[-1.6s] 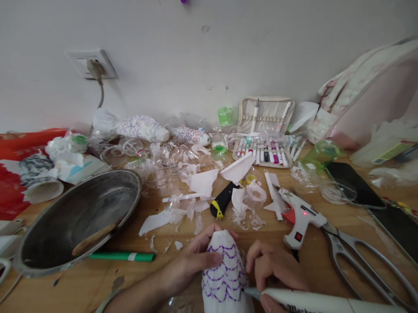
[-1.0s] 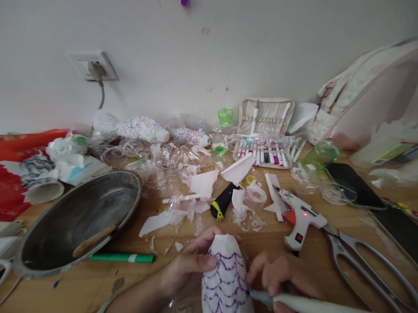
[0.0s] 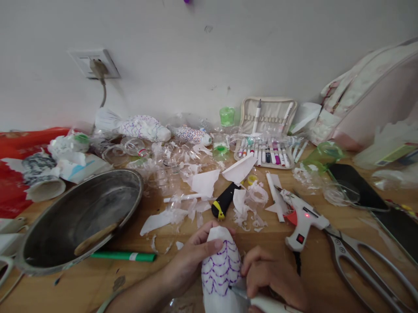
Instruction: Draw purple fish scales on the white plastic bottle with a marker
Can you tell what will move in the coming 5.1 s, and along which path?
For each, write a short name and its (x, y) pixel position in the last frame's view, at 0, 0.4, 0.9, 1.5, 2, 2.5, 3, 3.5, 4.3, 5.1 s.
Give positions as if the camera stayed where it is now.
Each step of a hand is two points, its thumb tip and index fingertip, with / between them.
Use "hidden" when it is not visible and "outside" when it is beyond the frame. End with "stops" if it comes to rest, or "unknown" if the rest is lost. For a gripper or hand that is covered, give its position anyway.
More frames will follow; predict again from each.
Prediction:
white marker with purple ink: (268, 304) (273, 304) (296, 306) (319, 303) (325, 303) (279, 308) (272, 306) (278, 308) (298, 306) (323, 304)
left hand: (225, 242)/(226, 235) (225, 244)/(227, 236) (224, 244)/(225, 237) (225, 244)/(225, 236) (224, 247)/(223, 240) (217, 244)/(219, 233) (224, 247)/(220, 234) (225, 248)/(221, 235) (223, 250)/(222, 235) (221, 254)/(222, 238)
right hand: (253, 311)/(248, 299) (260, 307)/(254, 303) (262, 302)/(260, 300) (258, 281)/(264, 290) (265, 277)/(268, 288) outside/(271, 312) (261, 310)/(254, 305) (263, 312)/(259, 311) unknown

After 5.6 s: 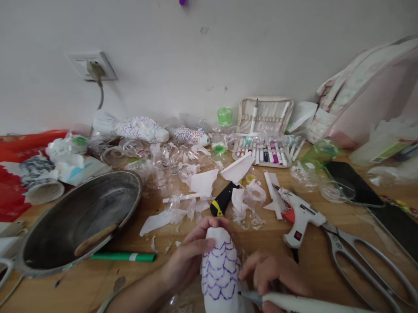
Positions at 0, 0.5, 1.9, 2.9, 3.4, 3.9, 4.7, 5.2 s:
white marker with purple ink: (297, 299) (280, 301) (310, 298) (319, 291) (320, 295) (306, 299) (272, 302) (280, 303)
left hand: (216, 242)/(217, 230) (224, 241)/(221, 231) (224, 241)/(218, 231) (223, 242)/(218, 232) (223, 242)/(219, 231) (213, 247)/(216, 233) (224, 247)/(219, 236) (224, 246)/(219, 236)

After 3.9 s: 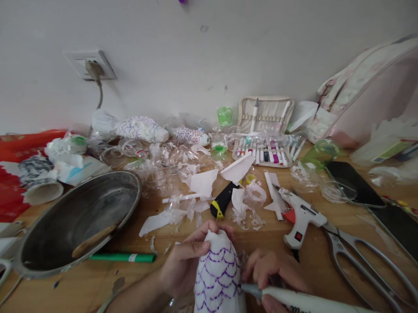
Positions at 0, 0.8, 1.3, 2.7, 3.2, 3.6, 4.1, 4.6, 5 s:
white marker with purple ink: (307, 302) (273, 304) (281, 306) (285, 310) (314, 306) (321, 301) (314, 305) (293, 306) (275, 308)
left hand: (212, 248)/(216, 234) (224, 248)/(219, 237) (223, 248)/(219, 237) (224, 248)/(221, 238) (223, 247)/(221, 237) (223, 247)/(221, 236) (219, 245)/(219, 236) (222, 242)/(217, 236) (224, 243)/(217, 237)
right hand: (263, 292)/(260, 294) outside/(250, 306) (258, 312)/(255, 308) outside (260, 300)/(260, 302) (260, 295)/(259, 297) (262, 298)/(260, 300) (254, 309)/(253, 302) outside/(250, 308)

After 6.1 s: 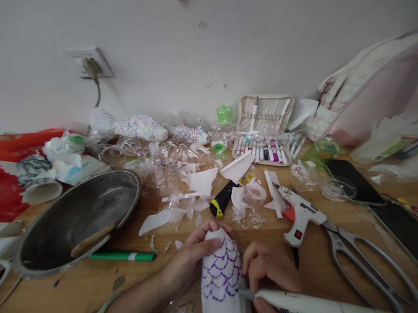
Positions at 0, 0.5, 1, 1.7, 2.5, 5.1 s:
white marker with purple ink: (307, 303) (320, 297) (315, 302) (288, 305) (298, 307) hidden
left hand: (223, 241)/(217, 235) (223, 241)/(218, 236) (223, 239)/(229, 237) (228, 240)/(231, 239) (227, 239)/(230, 240) (223, 239)/(224, 237)
right hand: (252, 287)/(257, 296) (256, 281)/(256, 287) (261, 289)/(259, 294) (252, 309)/(249, 300) (257, 310)/(259, 308) unknown

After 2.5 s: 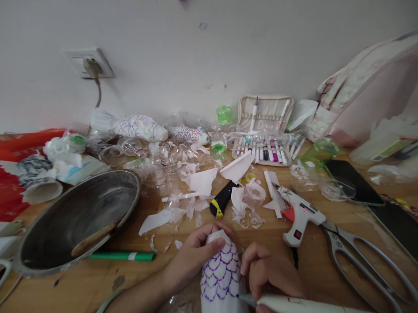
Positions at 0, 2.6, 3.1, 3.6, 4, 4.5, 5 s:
white marker with purple ink: (297, 306) hidden hidden (234, 297) (238, 301) (245, 302) (278, 303)
left hand: (227, 239)/(230, 239) (223, 238)/(224, 237) (223, 238)/(221, 240) (224, 238)/(224, 238) (224, 237)/(223, 238) stops

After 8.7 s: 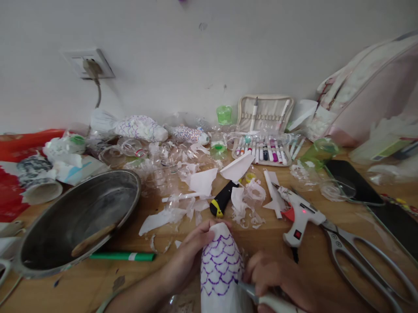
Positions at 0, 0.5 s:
white marker with purple ink: (269, 301) (252, 303)
left hand: (216, 232)/(223, 234) (222, 243)/(228, 235)
right hand: outside/(255, 300) outside/(251, 312)

